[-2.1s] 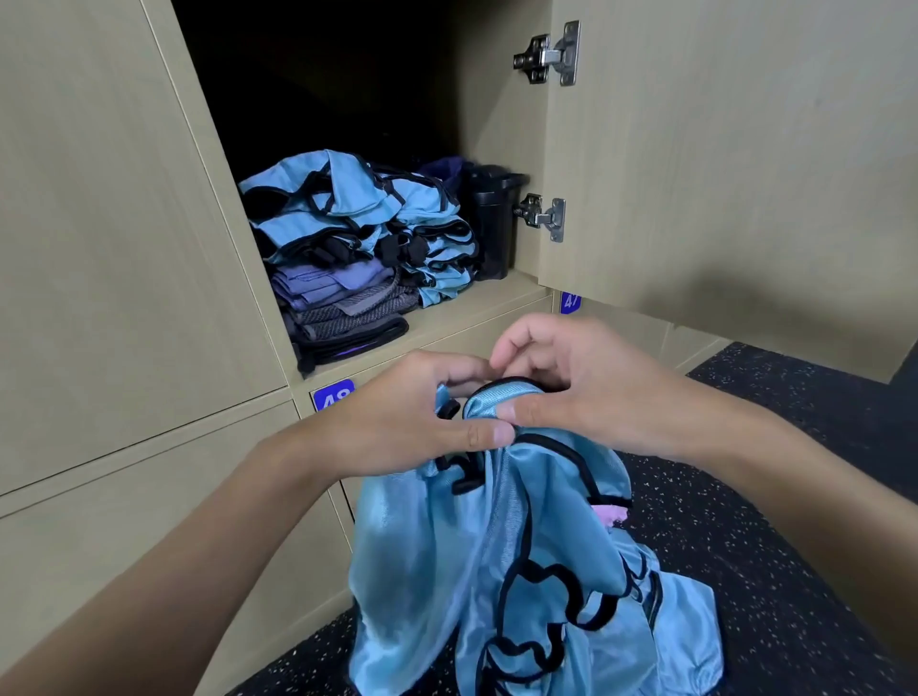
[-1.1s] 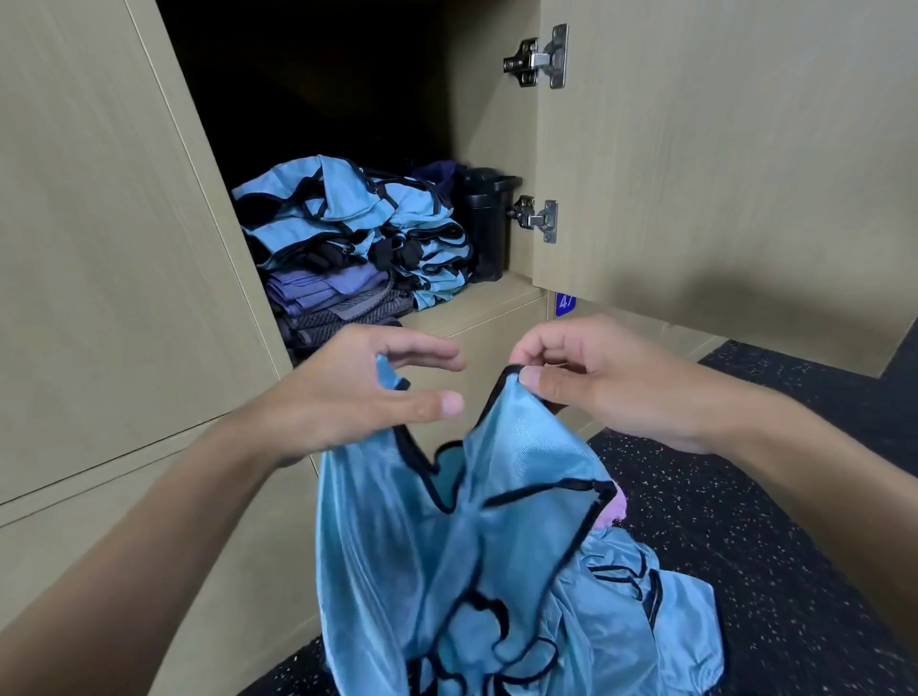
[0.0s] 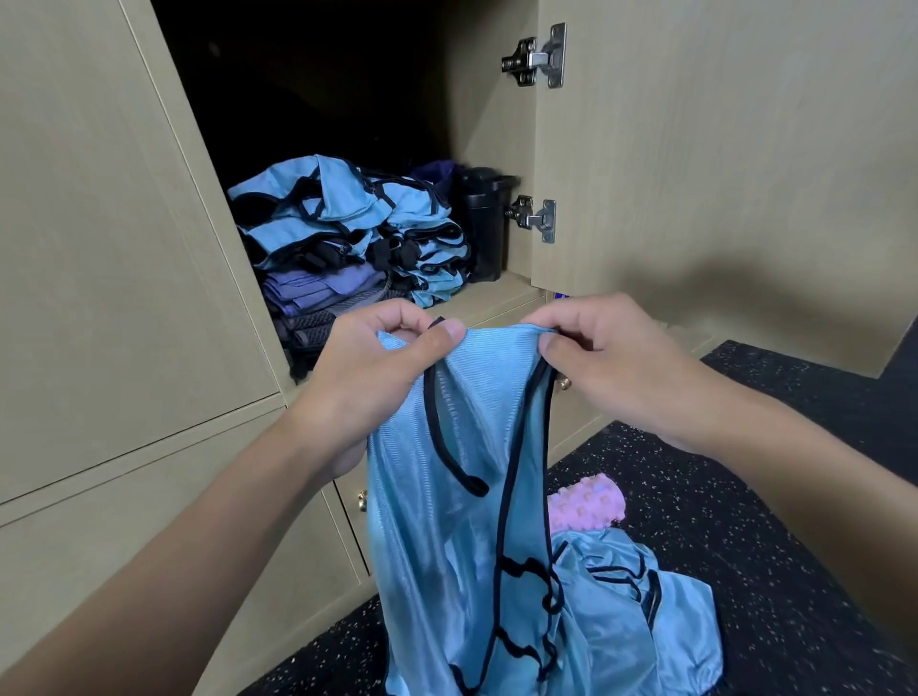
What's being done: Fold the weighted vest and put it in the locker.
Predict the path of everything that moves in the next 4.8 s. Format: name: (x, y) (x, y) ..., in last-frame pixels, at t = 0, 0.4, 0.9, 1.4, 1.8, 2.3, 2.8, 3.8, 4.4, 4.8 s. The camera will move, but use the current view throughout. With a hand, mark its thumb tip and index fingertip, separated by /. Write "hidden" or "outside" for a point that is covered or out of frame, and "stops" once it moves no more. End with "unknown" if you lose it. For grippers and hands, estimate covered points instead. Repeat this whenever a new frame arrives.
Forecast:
light blue vest with black trim: (462, 517) (462, 509) (457, 509) (456, 516) (449, 530) (448, 523) (478, 519) (495, 511) (505, 518) (500, 484)
left hand: (467, 320)/(445, 349) (466, 324)/(438, 327) (465, 325)/(450, 331) (460, 330)/(437, 319) (518, 388)/(498, 345) (473, 335)/(467, 336) (440, 310)/(443, 332) (467, 339)/(461, 325) (521, 394)/(465, 387) (460, 313)/(444, 318)
right hand: (545, 337)/(499, 351) (526, 346)/(514, 311) (520, 345)/(510, 332) (514, 351)/(506, 338) (544, 374)/(492, 332) (512, 352)/(516, 356) (530, 333)/(506, 342) (502, 346)/(504, 356) (506, 330)/(509, 352) (519, 297)/(533, 317)

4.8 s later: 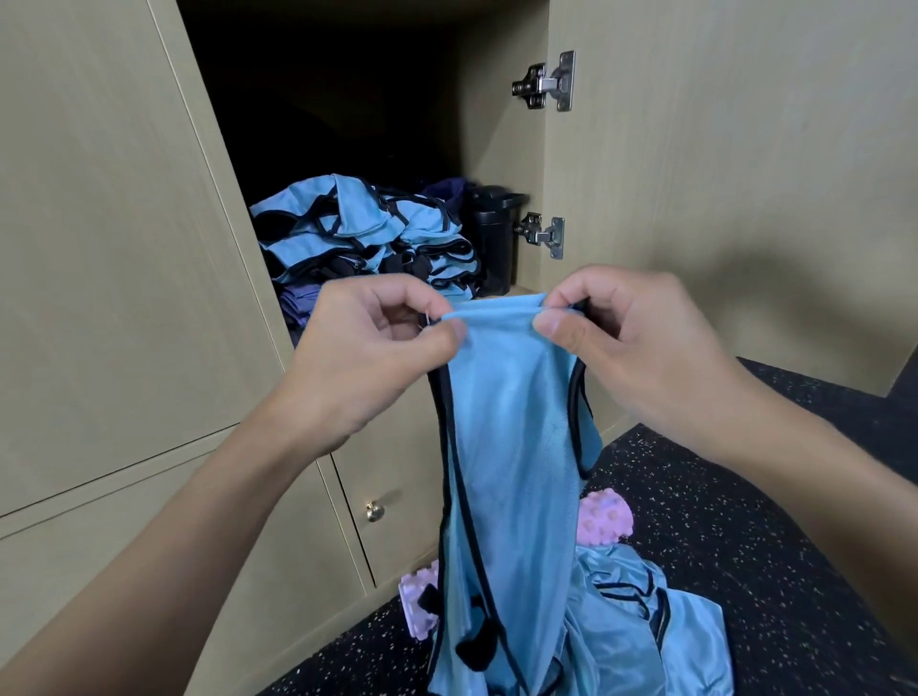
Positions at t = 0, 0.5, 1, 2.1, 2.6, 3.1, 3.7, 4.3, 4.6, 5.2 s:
light blue vest with black trim: (509, 495) (499, 496) (516, 480) (553, 478) (522, 493) (547, 498) (506, 486) (514, 495) (547, 502) (511, 491)
left hand: (472, 330)/(456, 334) (441, 291)/(450, 281) (448, 292)/(418, 239) (502, 363)/(462, 252) (519, 386)/(434, 272) (523, 395)/(468, 288) (468, 342)/(402, 262) (482, 345)/(408, 287) (557, 417)/(457, 320) (452, 337)/(379, 275)
right hand: (529, 314)/(541, 334) (523, 338)/(539, 309) (509, 366)/(536, 261) (570, 296)/(615, 192) (529, 335)/(580, 202) (530, 365)/(557, 231) (511, 374)/(536, 262) (501, 379)/(545, 250) (525, 343)/(585, 231) (520, 352)/(572, 266)

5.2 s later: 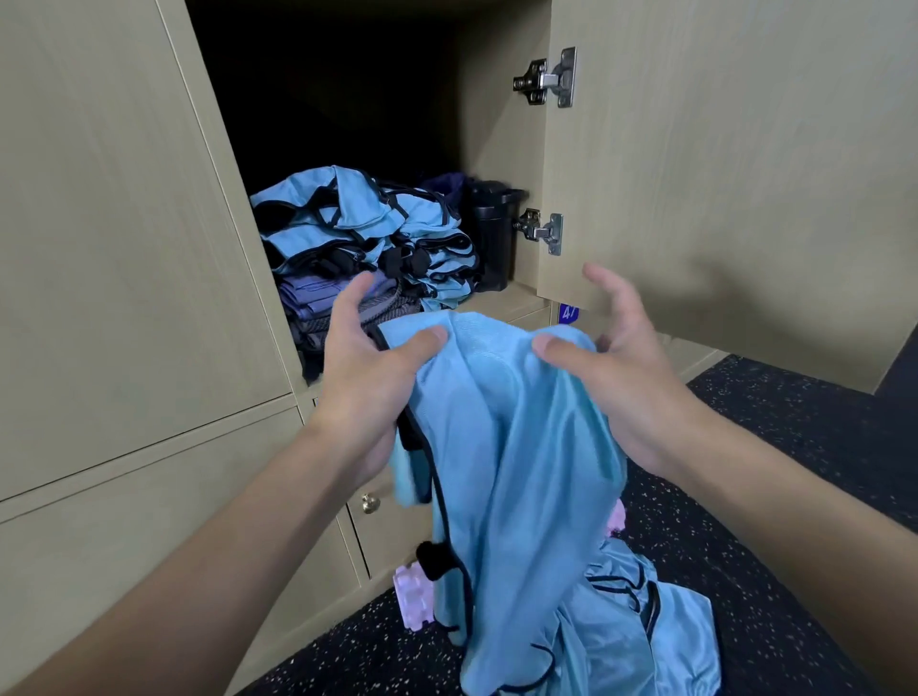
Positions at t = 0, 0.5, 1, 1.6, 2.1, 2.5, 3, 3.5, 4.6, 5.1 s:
light blue vest with black trim: (509, 481) (511, 482) (510, 480) (515, 465) (485, 450) (513, 464) (514, 455) (509, 470) (474, 446) (485, 447)
left hand: (453, 328)/(381, 266) (501, 381)/(410, 261) (475, 355)/(388, 274) (468, 362)/(380, 285) (450, 339)/(372, 282) (466, 358)/(432, 282) (450, 365)/(451, 364) (454, 365)/(437, 377) (439, 321)/(429, 306) (485, 361)/(403, 270)
right hand: (520, 344)/(572, 260) (504, 355)/(561, 249) (495, 381)/(543, 257) (535, 334)/(578, 249) (531, 369)/(578, 269) (550, 334)/(550, 306) (551, 350)/(556, 357) (553, 366)/(576, 377) (477, 458)/(492, 324) (492, 426)/(500, 295)

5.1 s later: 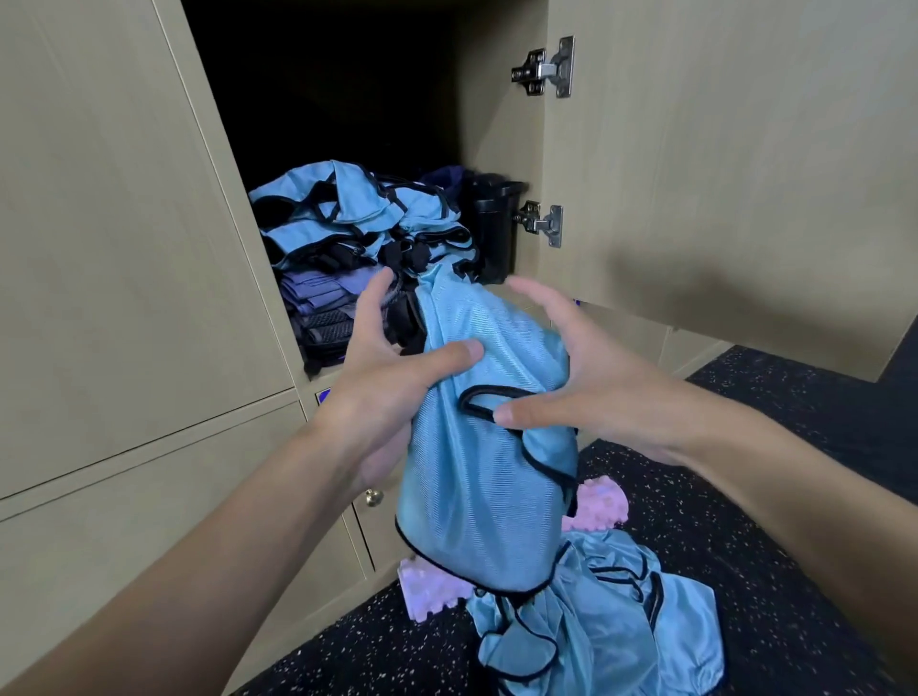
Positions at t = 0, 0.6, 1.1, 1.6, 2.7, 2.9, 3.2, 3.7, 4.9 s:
light blue vest with black trim: (485, 438) (505, 434) (491, 384) (524, 383) (452, 223) (435, 176) (403, 128) (388, 175) (398, 170)
left hand: (483, 352)/(401, 263) (533, 425)/(483, 274) (479, 330)/(443, 307) (527, 455)/(507, 292) (453, 242)/(416, 189) (430, 190)/(404, 154) (396, 133)/(365, 82) (386, 182)/(368, 147) (395, 176)/(367, 135)
right hand: (491, 416)/(498, 285) (522, 379)/(518, 359) (481, 401)/(525, 228) (517, 369)/(522, 267) (483, 236)/(504, 188) (463, 184)/(469, 149) (424, 130)/(426, 106) (400, 179)/(401, 155) (417, 185)/(424, 159)

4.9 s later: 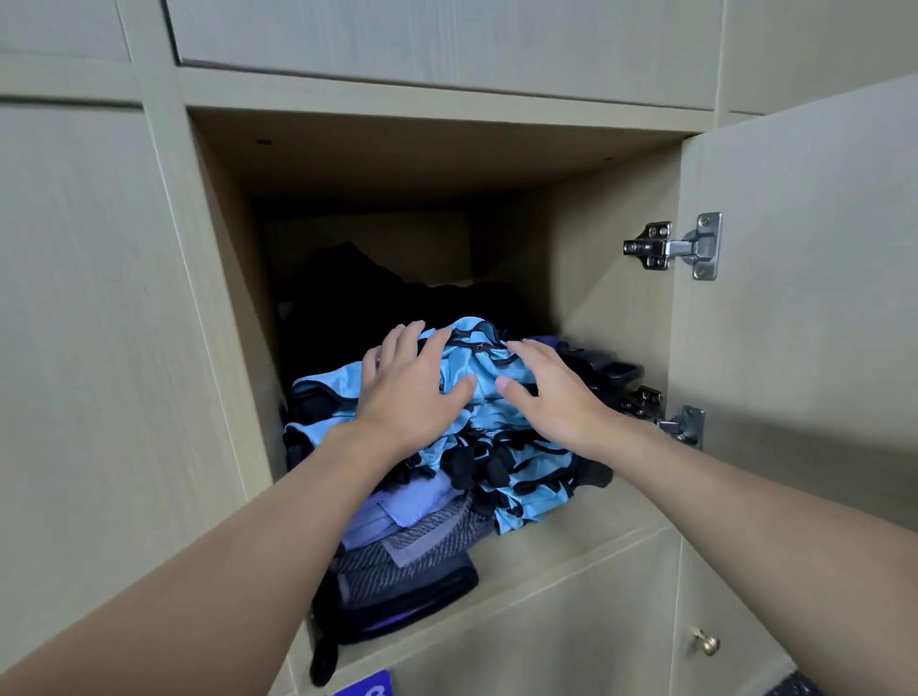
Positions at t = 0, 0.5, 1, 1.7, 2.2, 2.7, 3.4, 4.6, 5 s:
light blue vest with black trim: (476, 366) (467, 390) stops
left hand: (472, 368)/(443, 317) (566, 631)/(567, 611) outside outside outside outside outside outside outside
right hand: (499, 376)/(509, 339) (603, 606)/(599, 559) outside outside outside outside outside outside outside

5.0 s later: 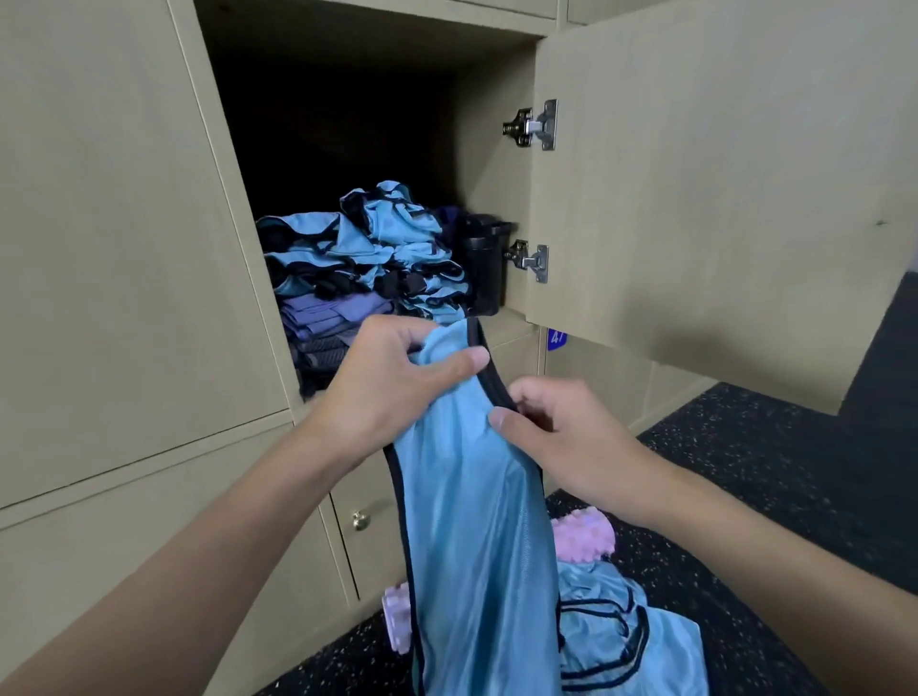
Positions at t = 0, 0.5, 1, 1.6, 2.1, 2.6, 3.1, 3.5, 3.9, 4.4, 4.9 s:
light blue vest with black trim: (476, 524) (500, 527) (534, 554) (520, 579) (499, 572) (529, 568) (524, 586) (527, 594) (513, 566) (497, 549) (507, 549)
left hand: (488, 353)/(434, 380) (396, 294)/(382, 319) (469, 403)/(427, 422) (532, 474)/(514, 471) (503, 450)/(501, 426) (510, 419)/(479, 435) (572, 420)/(533, 449) (557, 453)/(521, 465) (497, 424)/(510, 425) (498, 414)/(509, 393) (508, 409)/(508, 378)
right hand: (488, 412)/(506, 438) (509, 437)/(533, 452) (515, 440)/(526, 444) (520, 451)/(513, 450) (561, 435)/(545, 420) (584, 422)/(577, 409) (578, 402)/(565, 395) (574, 392)/(567, 395) (577, 390)/(575, 416) (572, 411)/(568, 416) (573, 397)/(569, 411)

